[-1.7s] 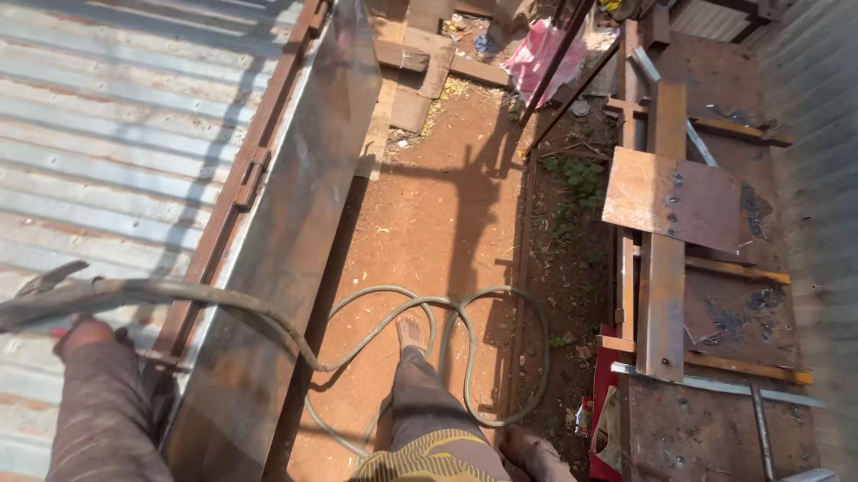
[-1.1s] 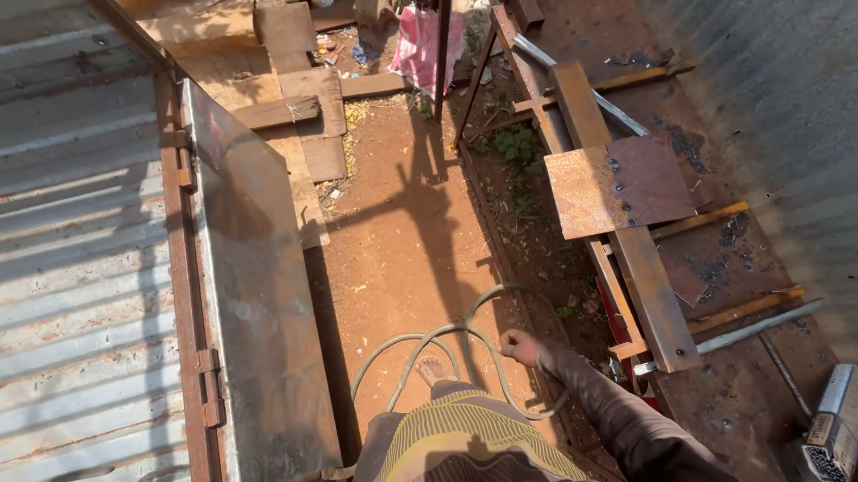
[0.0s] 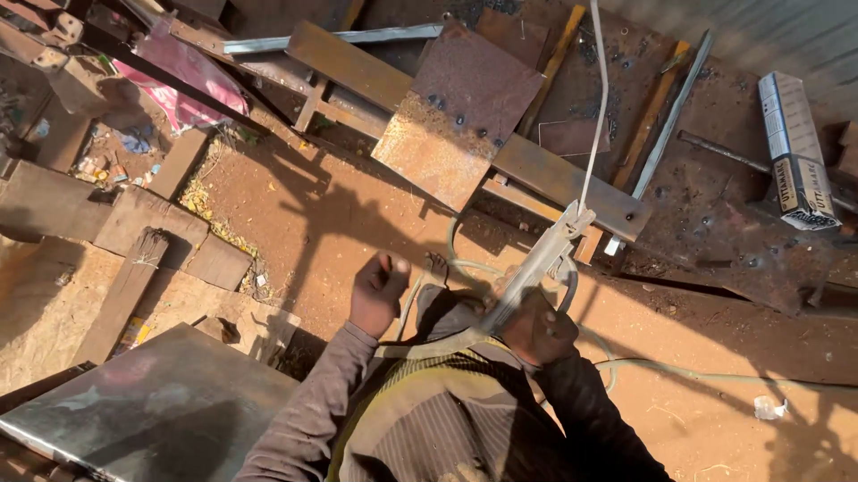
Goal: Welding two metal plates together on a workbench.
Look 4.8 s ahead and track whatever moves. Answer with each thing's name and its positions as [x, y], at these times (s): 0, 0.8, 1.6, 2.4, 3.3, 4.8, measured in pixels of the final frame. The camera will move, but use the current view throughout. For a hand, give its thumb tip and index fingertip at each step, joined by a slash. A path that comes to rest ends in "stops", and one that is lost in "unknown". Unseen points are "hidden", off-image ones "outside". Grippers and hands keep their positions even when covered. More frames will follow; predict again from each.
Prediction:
welding electrode holder with rod: [536, 268] [518, 238] [528, 239] [529, 212] [380, 164] [596, 255]
left hand: [404, 264]/[401, 277] outside outside outside outside outside
right hand: [546, 314]/[518, 287] [474, 210]/[502, 198] [481, 202]/[515, 205] [494, 165]/[522, 181] [335, 95]/[387, 140] [581, 207]/[595, 215]

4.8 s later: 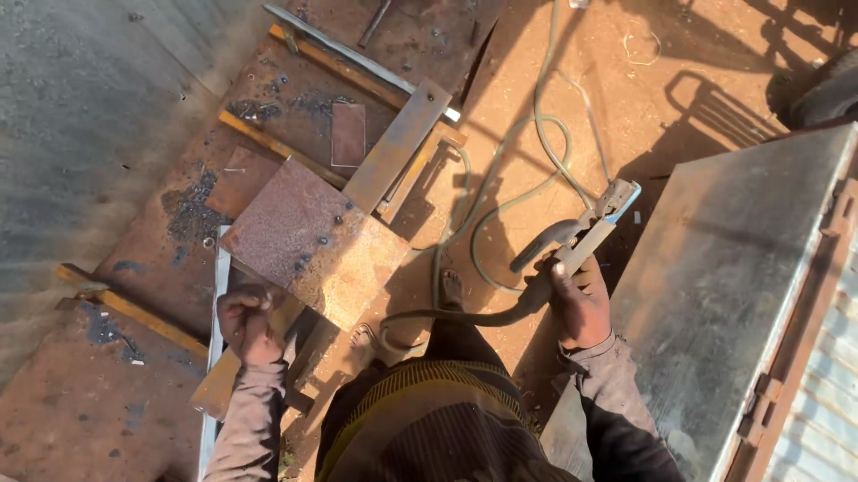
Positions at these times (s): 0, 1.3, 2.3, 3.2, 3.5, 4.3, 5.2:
welding electrode holder with rod: [583, 241] [432, 206] stops
rusty tack-welded metal plates: [316, 242] [316, 242] [306, 306] [319, 267] [327, 265] [321, 272] [330, 279]
red-handled pliers: hidden [279, 462] outside [269, 443] [290, 420] [280, 412] [293, 423]
left hand: [262, 308]/[253, 305] [291, 465]/[274, 456] outside/[345, 466] [283, 481]/[287, 466] [300, 470]/[307, 439] [288, 460]/[297, 421] [296, 453]/[315, 434]
right hand: [558, 268]/[558, 251] [406, 264]/[409, 272] [354, 327]/[354, 305] [412, 302]/[407, 294] [427, 300]/[417, 293] [413, 305]/[402, 294] [420, 308]/[412, 302]

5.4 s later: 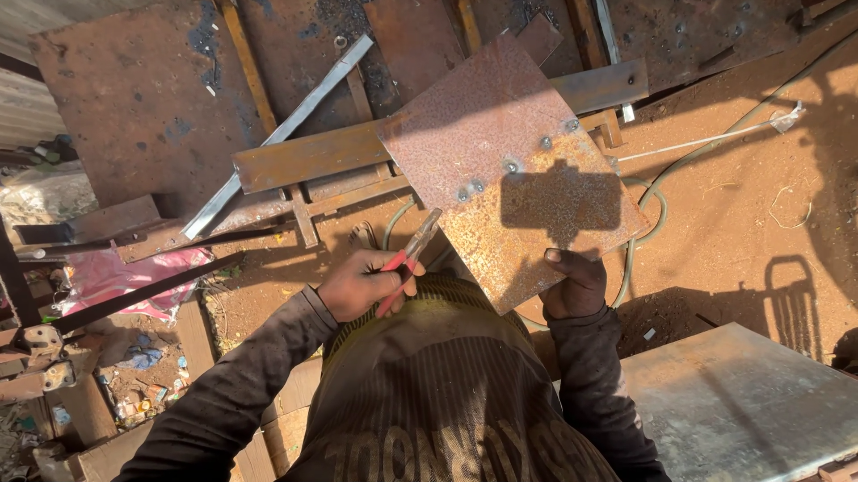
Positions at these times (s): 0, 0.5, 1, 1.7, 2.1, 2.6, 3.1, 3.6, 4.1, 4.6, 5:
welding electrode holder with rod: [583, 178] [583, 178] [583, 178] [583, 178] [592, 177] [650, 241] [552, 276] [517, 282] [509, 289] [512, 293] [502, 291]
rusty tack-welded metal plates: [512, 171] [509, 174] [483, 155] [435, 120] [435, 120] [431, 109] [421, 102] stops
red-handled pliers: [412, 252] [419, 253] [415, 252] [409, 208] [407, 210] [408, 204] [402, 192] stops
left hand: [402, 277]/[418, 276] [409, 300]/[408, 295] [416, 297]/[411, 288] [418, 231]/[414, 230] [416, 233]/[414, 230] [418, 226]/[417, 219] [412, 216]/[409, 206] stops
right hand: [558, 258]/[556, 254] [564, 257]/[562, 256] [560, 215]/[552, 199] [545, 186]/[552, 172] [568, 172]/[572, 166] [621, 256]/[614, 235] [527, 346]/[581, 265] [498, 350]/[554, 263] [493, 351]/[550, 265] [491, 355]/[555, 269] [487, 355]/[545, 268]

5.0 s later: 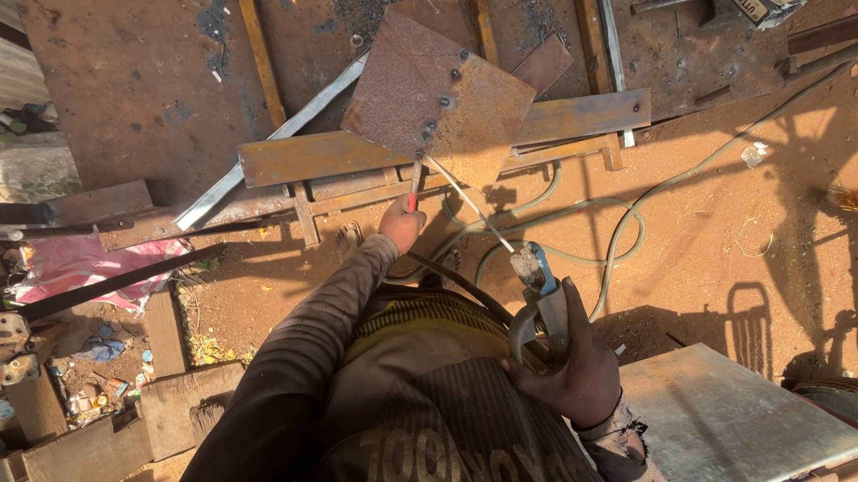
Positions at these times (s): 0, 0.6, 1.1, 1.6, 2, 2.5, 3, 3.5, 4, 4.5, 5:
welding electrode holder with rod: [546, 303] [542, 304] [537, 301] [553, 304] [554, 304] [554, 301] [557, 299] [561, 298] stops
left hand: [421, 215]/[417, 211] [419, 215]/[417, 210] [416, 217]/[413, 213] [417, 217]/[414, 213] [420, 217]/[414, 213] [417, 216]/[416, 208] [412, 217]/[402, 190] [405, 212]/[400, 193] [407, 209]/[405, 194] [407, 205]/[411, 189] [406, 200]/[417, 209]

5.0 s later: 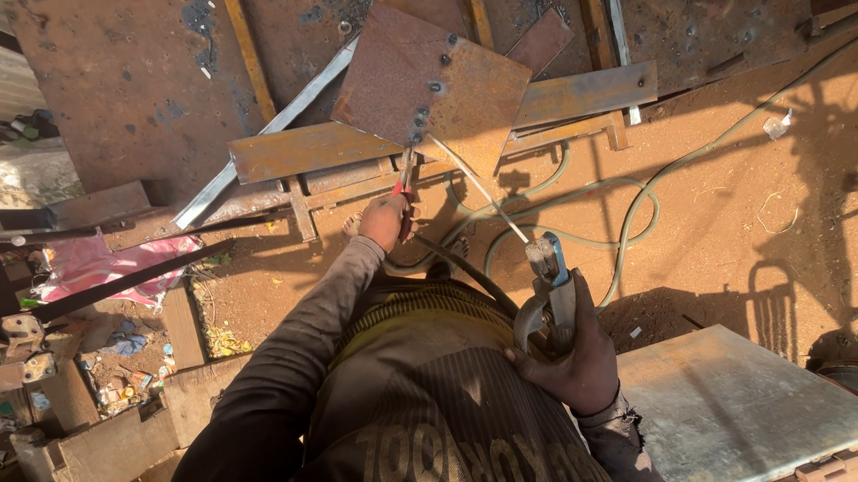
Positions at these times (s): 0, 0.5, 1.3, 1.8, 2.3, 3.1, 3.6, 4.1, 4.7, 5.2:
left hand: [401, 197]/[413, 205] [399, 201]/[399, 216] [403, 202]/[416, 212] [406, 198]/[421, 206] [401, 198]/[415, 211] stops
right hand: [511, 350]/[578, 271] [517, 358]/[581, 277] [514, 360]/[579, 277] [516, 363]/[579, 279] stops

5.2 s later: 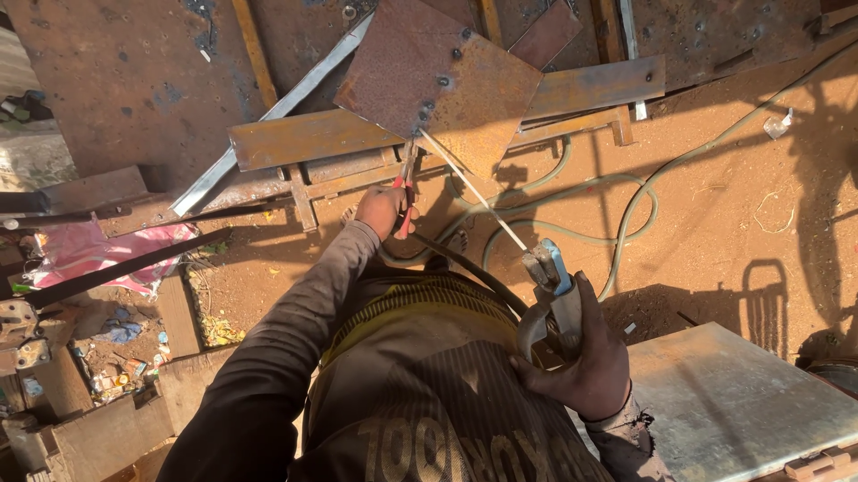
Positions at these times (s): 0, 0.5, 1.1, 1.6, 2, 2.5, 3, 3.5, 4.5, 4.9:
welding electrode holder with rod: [556, 299] [565, 299] [547, 289] [563, 277] [550, 285] [556, 283] [642, 227] [610, 124] [629, 213] [595, 315]
right hand: [517, 361]/[580, 274] [523, 360]/[589, 272] [518, 356]/[576, 262] [525, 341]/[573, 258] [519, 346]/[572, 257] [524, 337]/[571, 252] [569, 272]/[639, 213] [555, 156]/[639, 117] [568, 254]/[630, 199] [558, 369]/[596, 289]

